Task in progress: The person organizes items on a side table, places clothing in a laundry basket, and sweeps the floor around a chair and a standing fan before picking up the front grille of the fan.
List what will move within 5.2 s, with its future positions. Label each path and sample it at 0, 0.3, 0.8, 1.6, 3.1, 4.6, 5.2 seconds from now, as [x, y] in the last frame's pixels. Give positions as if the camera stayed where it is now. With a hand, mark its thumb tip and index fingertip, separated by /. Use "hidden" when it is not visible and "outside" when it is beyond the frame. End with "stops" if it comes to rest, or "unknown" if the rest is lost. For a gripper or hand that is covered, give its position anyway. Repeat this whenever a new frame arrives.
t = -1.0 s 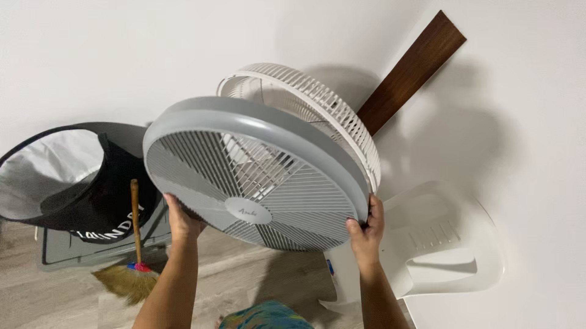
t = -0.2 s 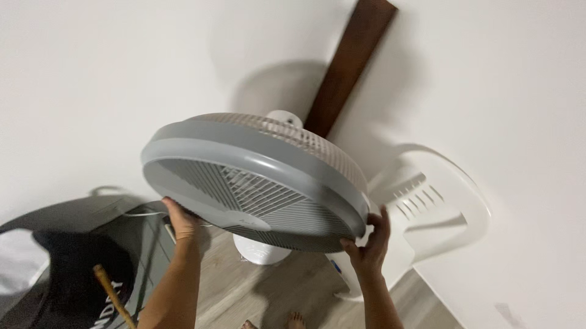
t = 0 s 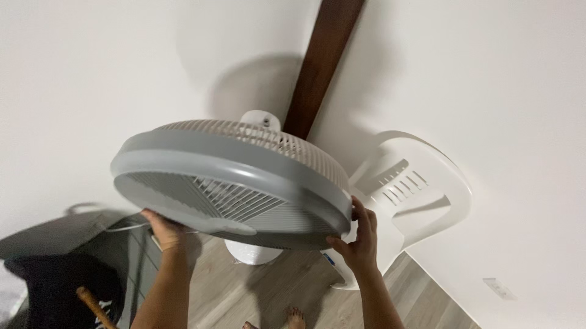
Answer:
grey round front fan grille: [231, 194] [227, 198] [223, 196] [235, 190] [248, 195] [245, 193] [249, 186]
white standing fan: [255, 135] [255, 135] [255, 135] [255, 135] [250, 121] [252, 129] [239, 112]
left hand: [138, 214]/[156, 205] [134, 218]/[152, 204] [137, 214]/[143, 199] [145, 210]/[160, 198] [146, 211]/[154, 204] [145, 195]/[157, 183] [147, 195]/[148, 179]
right hand: [325, 237]/[356, 198] [331, 240]/[356, 198] [333, 238]/[350, 197] [323, 215]/[351, 169] [330, 205]/[357, 170] [315, 231]/[358, 192] [327, 213]/[368, 179]

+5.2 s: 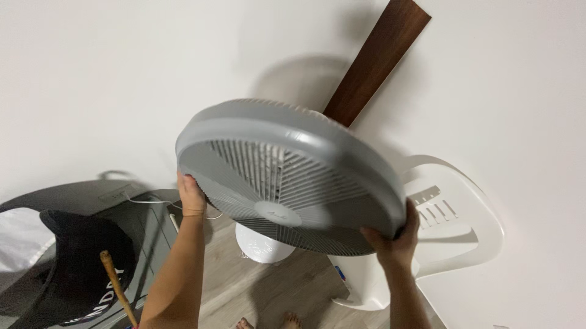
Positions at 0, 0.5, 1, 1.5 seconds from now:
grey round front fan grille: [286, 185] [292, 173] [288, 187] [288, 190]
white standing fan: [295, 111] [292, 140] [300, 111] [296, 116]
right hand: [361, 226]/[407, 201] [371, 208]/[411, 182] [366, 231]/[416, 199] [364, 238]/[421, 212]

